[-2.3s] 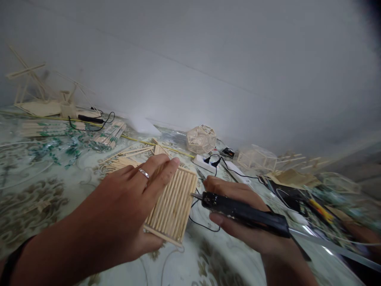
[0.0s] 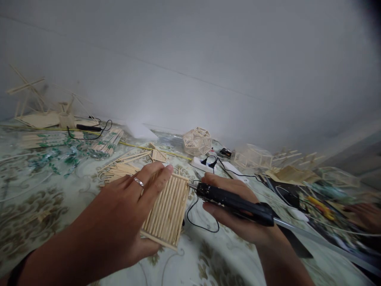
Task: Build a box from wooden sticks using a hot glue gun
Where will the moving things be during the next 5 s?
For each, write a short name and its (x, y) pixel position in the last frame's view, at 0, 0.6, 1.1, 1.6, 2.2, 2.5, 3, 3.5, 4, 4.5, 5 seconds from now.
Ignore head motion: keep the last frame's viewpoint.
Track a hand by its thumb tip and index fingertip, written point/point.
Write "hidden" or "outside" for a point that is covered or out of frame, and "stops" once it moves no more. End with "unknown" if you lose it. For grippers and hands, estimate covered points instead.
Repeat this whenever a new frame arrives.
wooden stick box: (164, 207) (164, 207) (164, 202) (165, 182) (165, 182) (165, 182) (164, 187) (163, 189) (161, 190) (162, 191) (160, 188)
black hot glue gun: (233, 203) (234, 202) (228, 208) (220, 208) (215, 213) (216, 209) (215, 201) (213, 191) (213, 182) (214, 181) (211, 188)
left hand: (146, 225)/(169, 171) (146, 225)/(170, 171) (148, 219)/(169, 166) (159, 201)/(167, 151) (159, 202)/(168, 150) (160, 204)/(168, 153) (159, 208)/(168, 156) (155, 207)/(167, 160) (152, 209)/(167, 159) (149, 208)/(167, 161) (152, 206)/(167, 159)
right hand: (199, 202)/(218, 208) (200, 199)/(219, 206) (198, 212)/(217, 215) (199, 225)/(204, 217) (194, 227)/(202, 225) (192, 223)/(203, 218) (189, 210)/(199, 208) (188, 197)/(198, 200) (186, 183)/(197, 189) (192, 180)/(199, 189) (189, 192)/(198, 197)

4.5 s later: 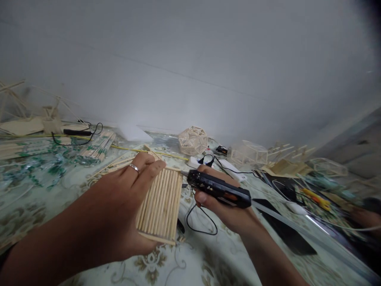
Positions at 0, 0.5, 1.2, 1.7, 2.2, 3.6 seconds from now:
wooden stick box: (159, 203) (157, 200) (156, 192) (158, 201) (157, 199) (144, 189)
black hot glue gun: (218, 188) (216, 197) (214, 228) (214, 199) (215, 201) (212, 183)
left hand: (145, 222)/(163, 167) (148, 220)/(162, 165) (153, 216)/(160, 160) (147, 218)/(163, 165) (142, 214)/(162, 164) (124, 204)/(124, 163)
right hand: (193, 189)/(201, 196) (190, 204)/(200, 206) (187, 249)/(203, 239) (184, 199)/(200, 205) (186, 206)/(202, 210) (191, 185)/(196, 180)

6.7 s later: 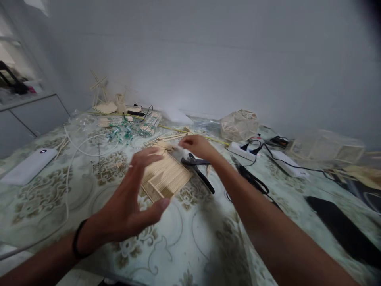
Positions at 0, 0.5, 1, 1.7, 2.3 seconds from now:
wooden stick box: (165, 176) (165, 176) (162, 177) (150, 172) (155, 173)
thin wooden stick: hidden hidden (157, 150) (158, 188) (155, 189)
left hand: (169, 203)/(168, 163) (169, 219)/(146, 161) (158, 202)/(152, 168) (141, 204)/(144, 168) (139, 193)/(143, 176)
right hand: (177, 143)/(179, 140) (142, 163)/(141, 159) (153, 146)/(156, 146) (165, 185)/(172, 186) (164, 188)/(169, 188)

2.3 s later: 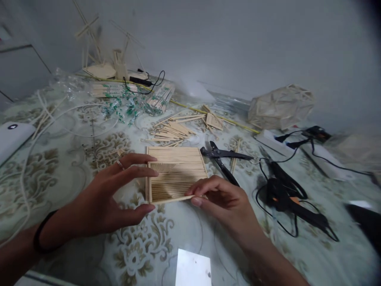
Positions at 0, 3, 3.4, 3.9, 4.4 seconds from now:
right hand: (189, 199)/(196, 199) (176, 192)/(173, 195) (176, 193)/(173, 195) (177, 193)/(174, 197) (180, 198)/(170, 192)

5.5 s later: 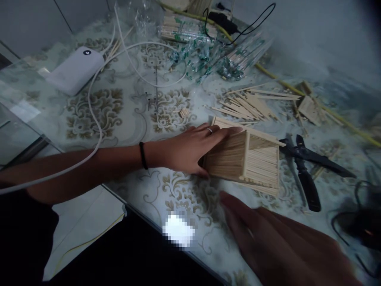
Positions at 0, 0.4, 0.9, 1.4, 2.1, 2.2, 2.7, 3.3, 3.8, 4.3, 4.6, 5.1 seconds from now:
wooden stick box: (245, 159) (242, 156) (241, 155) (248, 155) (252, 152) (255, 153) (273, 155) (273, 155) (273, 155) (274, 155) (268, 152) (261, 153)
thin wooden stick: hidden hidden hidden hidden hidden hidden hidden (322, 168) (337, 178) (308, 193) (269, 183) (266, 182)
left hand: (207, 175)/(237, 135) (207, 170)/(228, 140) (205, 177)/(224, 138) (205, 176)/(255, 120) (201, 174)/(231, 128) (200, 172)/(228, 129) (228, 173)/(262, 114) (214, 165)/(229, 125) (224, 170)/(232, 125) (240, 187)/(282, 121) (244, 190)/(278, 139) (240, 184)/(259, 145)
right hand: (239, 220)/(223, 200) (221, 182)/(209, 173) (244, 215)/(232, 219) (237, 187)/(238, 177) (240, 179)/(234, 180) (255, 180)/(248, 184) (358, 192)/(331, 178) (308, 170)/(315, 169) (319, 182)/(328, 186) outside/(377, 219) (312, 190)/(307, 197) (302, 190)/(299, 195)

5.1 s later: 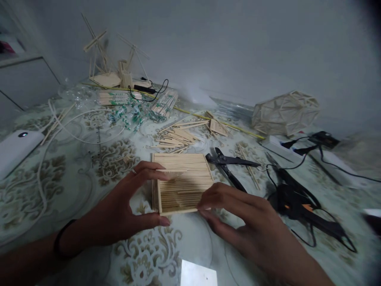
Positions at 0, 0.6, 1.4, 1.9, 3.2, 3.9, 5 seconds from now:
thin wooden stick: (180, 211) (178, 211) (179, 212) (193, 199) (195, 189) (187, 189) (186, 189)
left hand: (168, 219)/(168, 181) (165, 218)/(163, 169) (169, 230)/(164, 163) (170, 230)/(167, 174) (156, 238)/(167, 165) (167, 220)/(138, 217) (156, 210)/(153, 218)
right hand: (202, 208)/(200, 215) (197, 208)/(188, 213) (201, 209)/(190, 215) (198, 198)/(196, 207) (194, 198)/(197, 199) (189, 194)/(192, 201) (189, 193)/(191, 200)

